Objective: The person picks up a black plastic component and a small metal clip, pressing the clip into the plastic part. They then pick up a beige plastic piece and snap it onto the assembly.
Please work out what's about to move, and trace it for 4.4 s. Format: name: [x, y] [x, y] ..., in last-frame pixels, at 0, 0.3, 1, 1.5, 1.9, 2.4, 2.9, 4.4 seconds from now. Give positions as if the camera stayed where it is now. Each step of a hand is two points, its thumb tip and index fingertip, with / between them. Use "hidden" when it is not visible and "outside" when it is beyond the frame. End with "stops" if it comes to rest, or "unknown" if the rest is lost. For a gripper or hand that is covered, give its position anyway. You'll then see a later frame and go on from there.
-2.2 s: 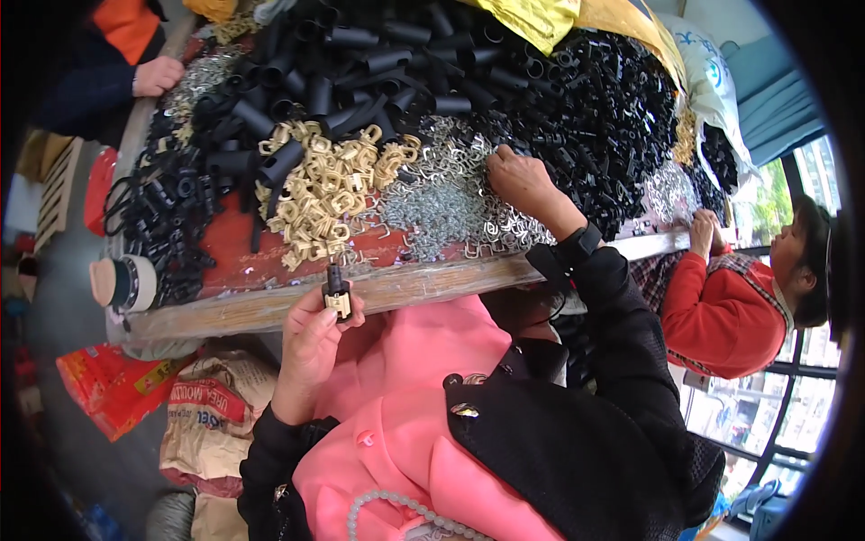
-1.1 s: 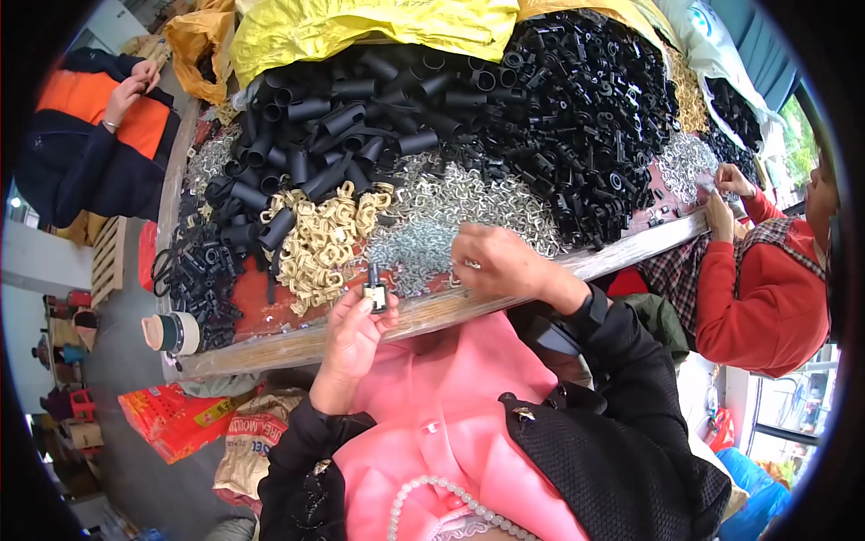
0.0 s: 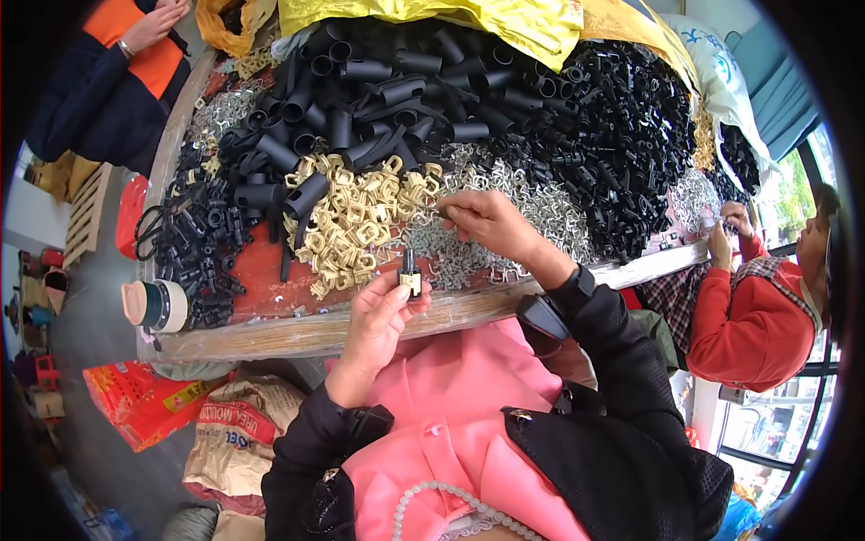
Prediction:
black plastic component with beige insert: [409, 275] [418, 270] [446, 294] [441, 299] [426, 301] [422, 299] [426, 298] [466, 333]
small black plastic piece: [445, 212] [447, 249] [449, 285] hidden hidden hidden hidden hidden
black plastic tube housing: [469, 131] [469, 131] [469, 131] [469, 131] [460, 130] [546, 154] [621, 187] [497, 333]
left hand: [401, 289]/[415, 276] [407, 284]/[417, 269] [435, 303]/[448, 287] [427, 299]/[449, 297] [412, 306]/[433, 301] [409, 302]/[423, 294] [412, 304]/[424, 288] [472, 333]/[477, 320]
right hand: [448, 215]/[444, 211] [457, 246]/[441, 236] [458, 297]/[452, 275] [459, 296]/[450, 280] [476, 139]/[474, 118] [552, 178]/[546, 160] [635, 177]/[616, 162] [483, 363]/[483, 318]

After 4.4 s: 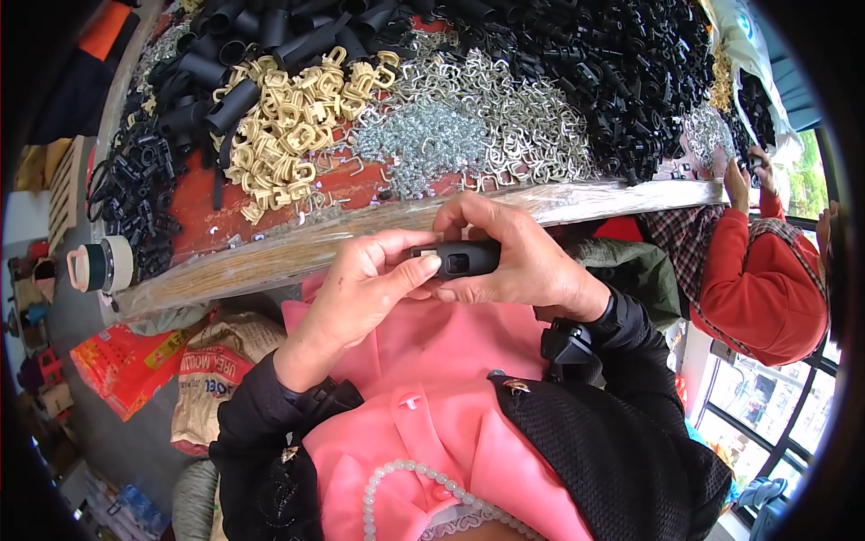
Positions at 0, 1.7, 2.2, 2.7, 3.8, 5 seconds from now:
black plastic tube housing: [466, 258] [475, 243] [431, 294] [449, 276] hidden hidden
black plastic component: hidden hidden hidden hidden [177, 232] [389, 207]
left hand: [432, 258]/[441, 241] [439, 236]/[437, 199] [418, 213]/[458, 192] [422, 219]/[432, 187] [163, 235]/[162, 210] [424, 222]/[418, 196]
right hand: [447, 298]/[448, 238] [475, 265]/[449, 225] [437, 344]/[412, 290] [472, 319]/[445, 265] [389, 185]/[385, 179] [437, 201]/[433, 216]

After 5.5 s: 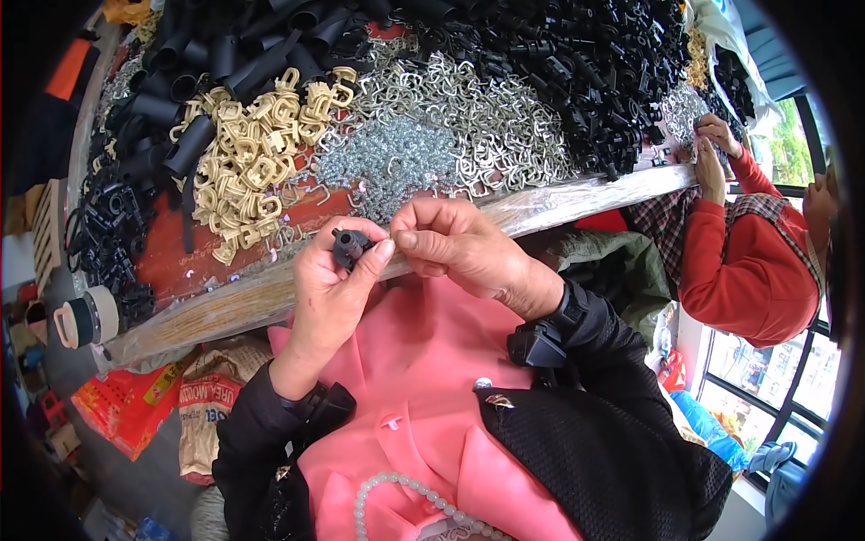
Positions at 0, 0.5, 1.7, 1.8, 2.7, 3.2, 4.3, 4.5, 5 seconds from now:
black plastic component: [351, 248] [389, 227] [399, 235] [395, 235] [391, 228] hidden [391, 227] [391, 225] [408, 230]
small metal clip: hidden hidden hidden hidden [540, 125] [546, 122] [528, 142] [513, 158] [430, 233]
left hand: [387, 244]/[380, 240] [376, 243]/[400, 212] [385, 247]/[404, 230] [381, 246]/[401, 231] [372, 243]/[389, 230] unknown
right hand: [402, 233]/[399, 244] [420, 239]/[424, 231] [452, 217]/[454, 201] [478, 175]/[481, 159] [542, 126]/[538, 127] [545, 124]/[540, 140] [529, 142]/[528, 147] [519, 152]/[515, 157] [440, 221]/[442, 228]

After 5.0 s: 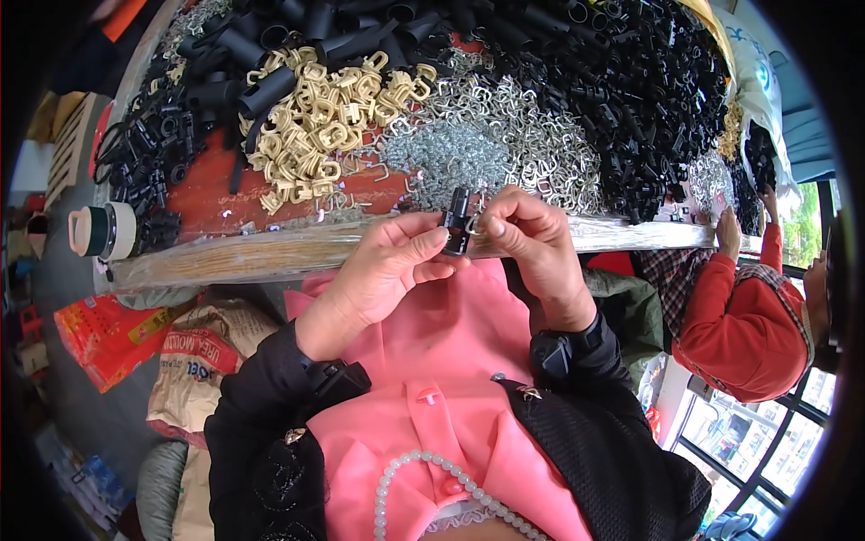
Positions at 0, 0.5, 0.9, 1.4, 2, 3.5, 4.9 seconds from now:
black plastic component: [457, 222] [459, 223] [454, 224] [350, 188] [379, 181] [431, 229] [352, 167]
beige plastic piece: hidden hidden hidden hidden [421, 203] [433, 243] [356, 171]
left hand: [435, 228]/[453, 223] [440, 235]/[462, 226] [441, 244]/[457, 234] [342, 206]/[338, 171] [359, 193]/[393, 181] [412, 243]/[432, 231] [340, 171]/[355, 169]
right hand: [490, 219]/[489, 226] [470, 239]/[478, 237] [458, 249]/[475, 233] [456, 248]/[466, 240] [421, 223]/[427, 192] [440, 233]/[448, 235] [461, 153]/[463, 150]

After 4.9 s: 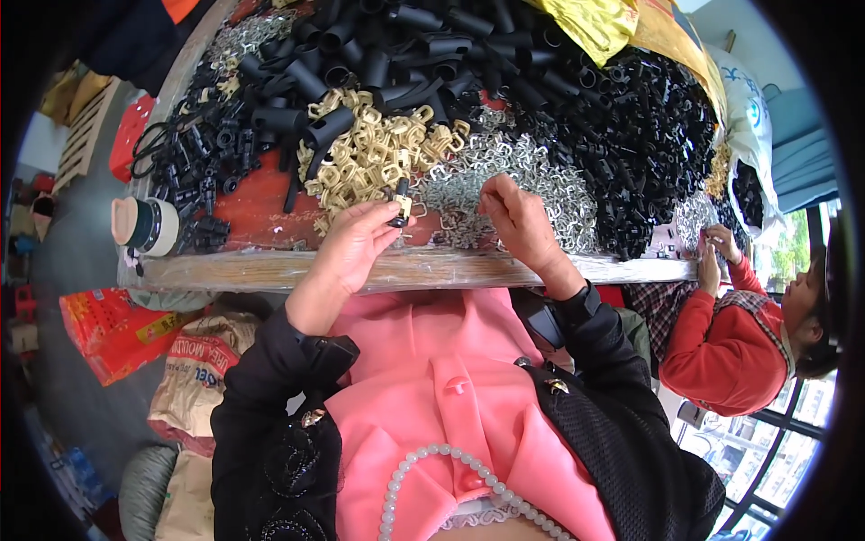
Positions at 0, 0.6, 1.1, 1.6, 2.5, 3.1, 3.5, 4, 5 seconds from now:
black plastic component: [400, 203] [424, 194] [435, 201] [428, 203] [499, 211] [414, 117] [417, 106] [515, 208] [504, 245]
beige plastic piece: [403, 207] [424, 197] [433, 207] [426, 210] [492, 215] [409, 123] [412, 110] [507, 217] [496, 244]
black plastic tube housing: hidden hidden hidden hidden hidden hidden hidden [531, 193] [556, 256]
left hand: [390, 205]/[401, 205] [413, 196]/[422, 196] [422, 205]/[434, 206] [419, 207]/[432, 204] [486, 212]/[497, 213] [413, 117]/[400, 95] [422, 120]/[423, 111] [500, 212]/[527, 207] [505, 251]/[504, 242]
right hand: [488, 200]/[489, 197] [514, 207]/[509, 205] [553, 291]/[552, 285] [567, 168]/[567, 158] [492, 238]/[504, 205] [495, 240]/[495, 219] [511, 236]/[513, 218] [517, 235]/[531, 180] [557, 265]/[560, 239]

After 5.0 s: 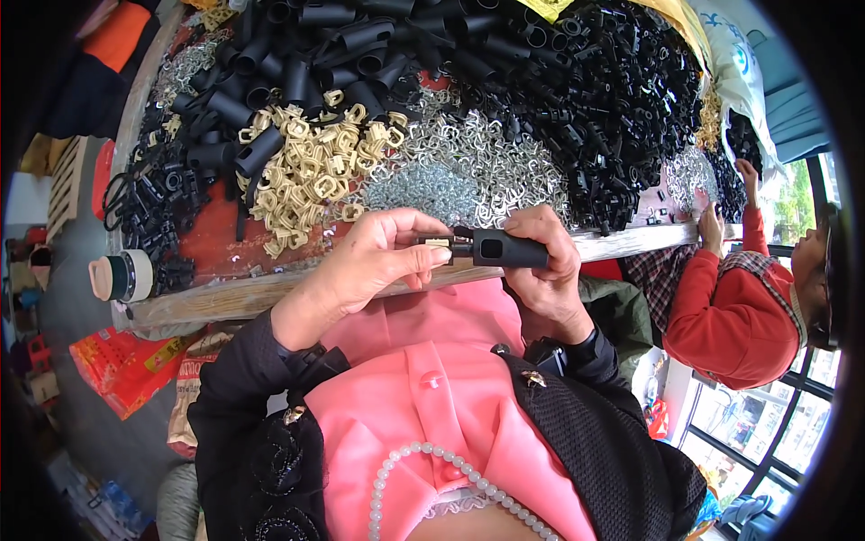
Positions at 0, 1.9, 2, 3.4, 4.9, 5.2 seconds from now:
black plastic tube housing: [510, 249] [478, 258] [477, 258] hidden hidden hidden
black plastic component: hidden hidden hidden hidden [353, 246] [397, 224]
left hand: [445, 253]/[448, 241] [465, 267]/[450, 176] [465, 267]/[450, 177] [268, 200]/[264, 177] [362, 245]/[368, 203] [424, 241]/[428, 215]
right hand: [515, 257]/[510, 231] [483, 325]/[429, 222] [483, 327]/[428, 223] [584, 325]/[584, 309] [445, 224]/[445, 217] [452, 213]/[443, 203]

